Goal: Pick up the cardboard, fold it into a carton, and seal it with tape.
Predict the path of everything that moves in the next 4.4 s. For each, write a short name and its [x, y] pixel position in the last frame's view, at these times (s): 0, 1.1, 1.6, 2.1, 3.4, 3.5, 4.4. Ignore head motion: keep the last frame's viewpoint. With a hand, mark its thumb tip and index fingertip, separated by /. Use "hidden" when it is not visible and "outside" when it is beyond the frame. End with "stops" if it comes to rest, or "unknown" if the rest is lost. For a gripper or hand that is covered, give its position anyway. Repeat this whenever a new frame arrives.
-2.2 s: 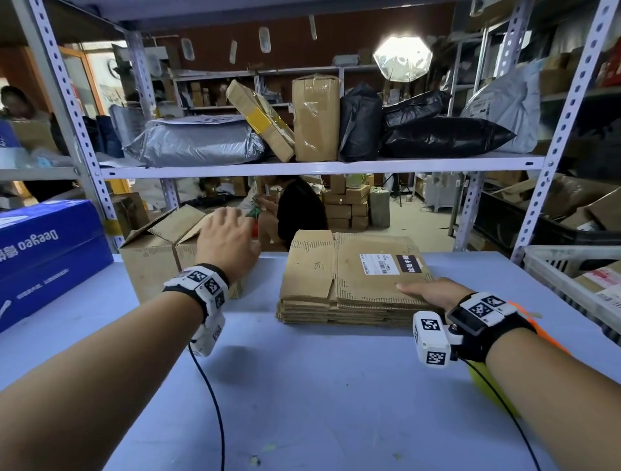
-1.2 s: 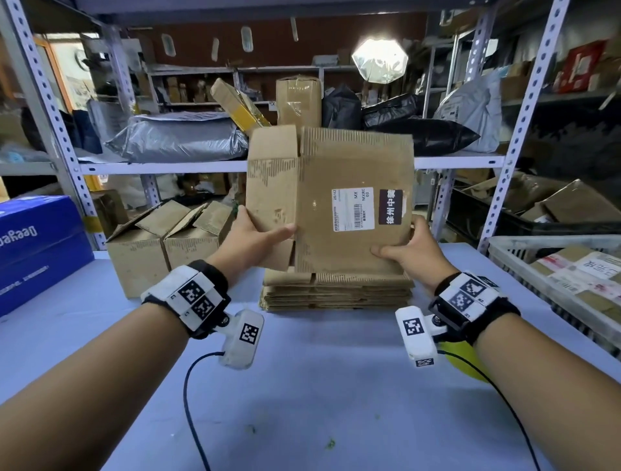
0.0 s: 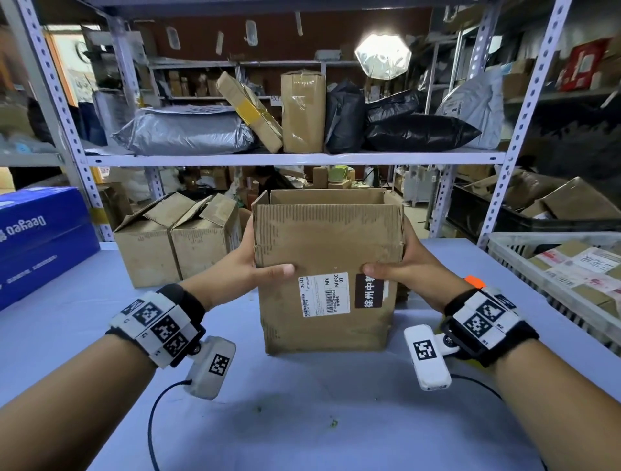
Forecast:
brown cardboard carton with white and black labels: [328, 272] [330, 273] [328, 275] [328, 288] [329, 298] stops
orange tape dispenser with yellowish tape roll: [473, 286] [473, 286] [473, 286] [473, 286] [473, 286] [473, 286] [472, 326]
left hand: [295, 267]/[273, 213] [292, 248]/[287, 235] [274, 213]/[283, 228] [271, 230]/[282, 212] [327, 235]/[313, 234] [357, 253]/[344, 227] [345, 285]/[342, 223]
right hand: [364, 270]/[379, 210] [360, 275]/[365, 215] [384, 219]/[367, 221] [384, 228]/[360, 227] [383, 229]/[364, 232] [384, 231]/[364, 232] [462, 295]/[470, 272]

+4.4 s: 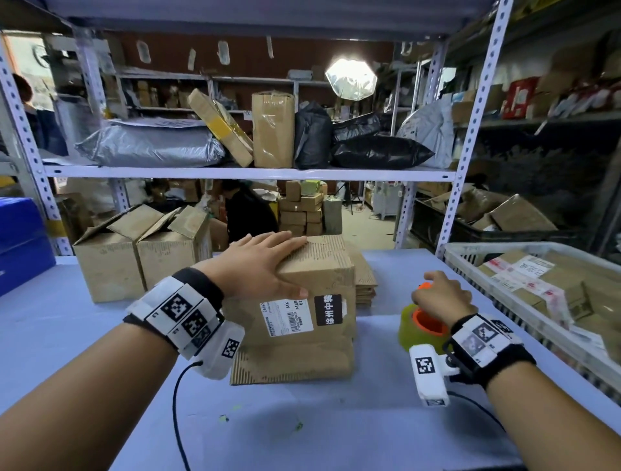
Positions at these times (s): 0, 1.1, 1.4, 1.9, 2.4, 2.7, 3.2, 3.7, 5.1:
brown cardboard carton with white and black labels: [294, 309] [267, 331] [259, 328] [268, 329] [289, 327] [305, 327] [299, 323] stops
orange tape dispenser with yellowish tape roll: [423, 325] [386, 323] [386, 322] [386, 320] [348, 224] [325, 225] [340, 234] [340, 235] [355, 216]
left hand: [310, 292]/[308, 234] [258, 309]/[291, 249] [263, 307]/[286, 244] [280, 316]/[290, 262] [304, 315]/[307, 260] [323, 317]/[317, 267] [316, 269]/[311, 250] [296, 192]/[305, 221] [207, 192]/[208, 194]
right hand: [418, 299]/[426, 278] [390, 312]/[398, 313] [392, 311]/[396, 312] [392, 305]/[398, 306] [354, 216]/[358, 193] [326, 222]/[334, 176] [350, 224]/[334, 197] [340, 232]/[335, 210] [382, 208]/[352, 186]

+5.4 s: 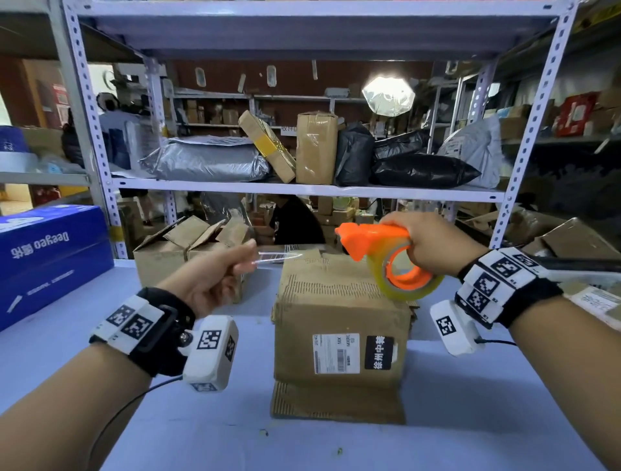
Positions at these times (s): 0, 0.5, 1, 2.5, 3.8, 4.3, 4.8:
orange tape dispenser with yellowish tape roll: [393, 259] [391, 263] [389, 264] [387, 263] [384, 263] [391, 267] [443, 283]
left hand: [258, 244]/[256, 258] [271, 293]/[271, 306] [263, 289]/[260, 303] [295, 251]/[303, 264] [346, 304]/[317, 280] [344, 296]/[311, 261] [339, 289]/[315, 263]
right hand: [409, 244]/[377, 230] [405, 248]/[376, 231] [402, 251]/[372, 234] [401, 251]/[374, 234] [395, 246]/[368, 233] [403, 246]/[369, 236] [457, 265]/[418, 253]

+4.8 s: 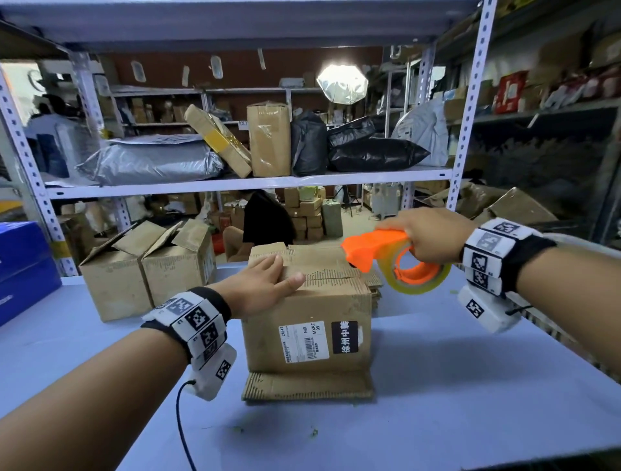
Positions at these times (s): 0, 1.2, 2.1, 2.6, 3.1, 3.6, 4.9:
brown cardboard carton with white and black labels: [308, 330] [332, 336] [317, 331] [322, 336] [317, 330] stops
orange tape dispenser with yellowish tape roll: [400, 259] [409, 307] [416, 307] [414, 307] [419, 306] [442, 310] [424, 314]
left hand: [301, 278]/[278, 255] [394, 293]/[360, 256] [353, 278]/[330, 257] [389, 303]/[359, 255] [359, 307]/[338, 259] stops
right hand: [410, 241]/[374, 234] [414, 302]/[392, 280] [409, 319]/[394, 283] [417, 300]/[406, 286] [427, 298]/[413, 286] [451, 296]/[430, 286] [423, 291]/[419, 291]

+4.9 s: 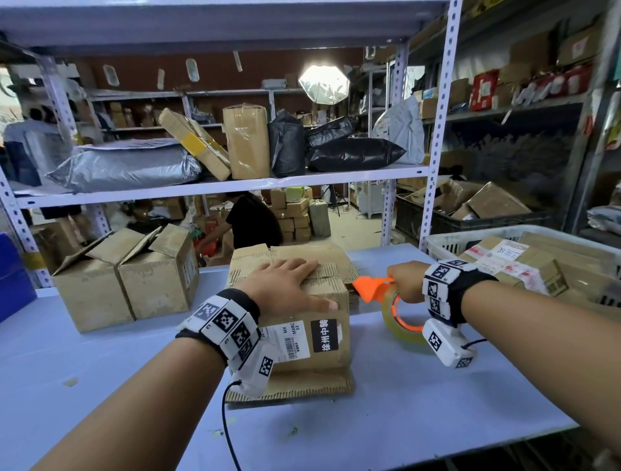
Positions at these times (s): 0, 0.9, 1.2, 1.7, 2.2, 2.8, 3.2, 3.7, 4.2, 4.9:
brown cardboard carton with white and black labels: [299, 328] [296, 330] [299, 329] [294, 330] [292, 329] [290, 326] [292, 325] [292, 328] [289, 330] [271, 221]
orange tape dispenser with yellowish tape roll: [400, 308] [430, 305] [409, 285] stops
left hand: [335, 303]/[316, 259] [335, 303]/[318, 258] [336, 303]/[318, 260] [331, 284]/[314, 261] [297, 277]/[281, 270] [288, 277]/[271, 264] [291, 284]/[287, 277] [296, 276]/[270, 267] [246, 280]/[233, 262] [201, 177]/[218, 179]
right hand: [401, 286]/[398, 286] [417, 291]/[429, 290] [350, 239]/[347, 238] [304, 264]/[306, 250] [292, 270]/[302, 259] [301, 275]/[301, 265] [289, 272]/[302, 267] [298, 275]/[303, 266] [325, 261]/[310, 277] [320, 179]/[318, 181]

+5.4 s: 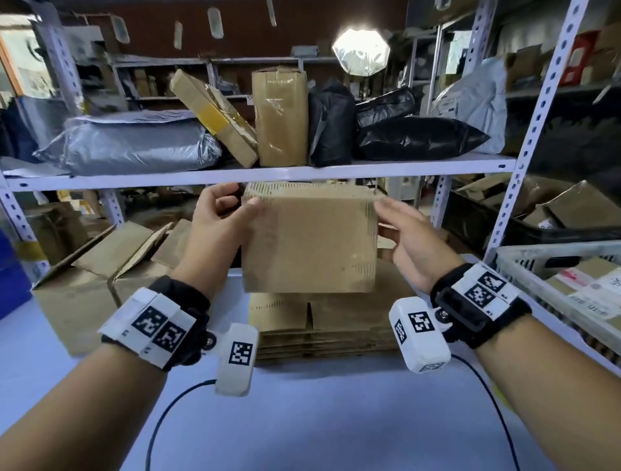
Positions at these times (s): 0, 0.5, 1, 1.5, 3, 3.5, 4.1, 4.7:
brown cardboard carton with white and black labels: [310, 238] [319, 262] [322, 269] [318, 262] [240, 272] [219, 268] [158, 277] [175, 276]
plain brown carton with loose top flaps: [82, 289] [82, 289] [82, 289] [82, 289] [82, 289] [68, 291] [23, 298] [22, 300]
plain brown carton with loose top flaps: [155, 267] [155, 267] [155, 267] [155, 267] [155, 267] [136, 283] [96, 290] [101, 291]
left hand: [255, 198]/[243, 189] [260, 212]/[271, 214] [275, 240]/[275, 207] [284, 275]/[274, 219] [261, 269]/[208, 252] [238, 277]/[237, 253] [221, 273]/[223, 251] [292, 298]/[274, 303]
right hand: [374, 203]/[371, 199] [366, 211]/[365, 220] [361, 227]/[354, 197] [388, 209]/[370, 215] [412, 292]/[425, 295] [382, 290]/[399, 290] [378, 294]/[399, 290] [378, 292]/[388, 292]

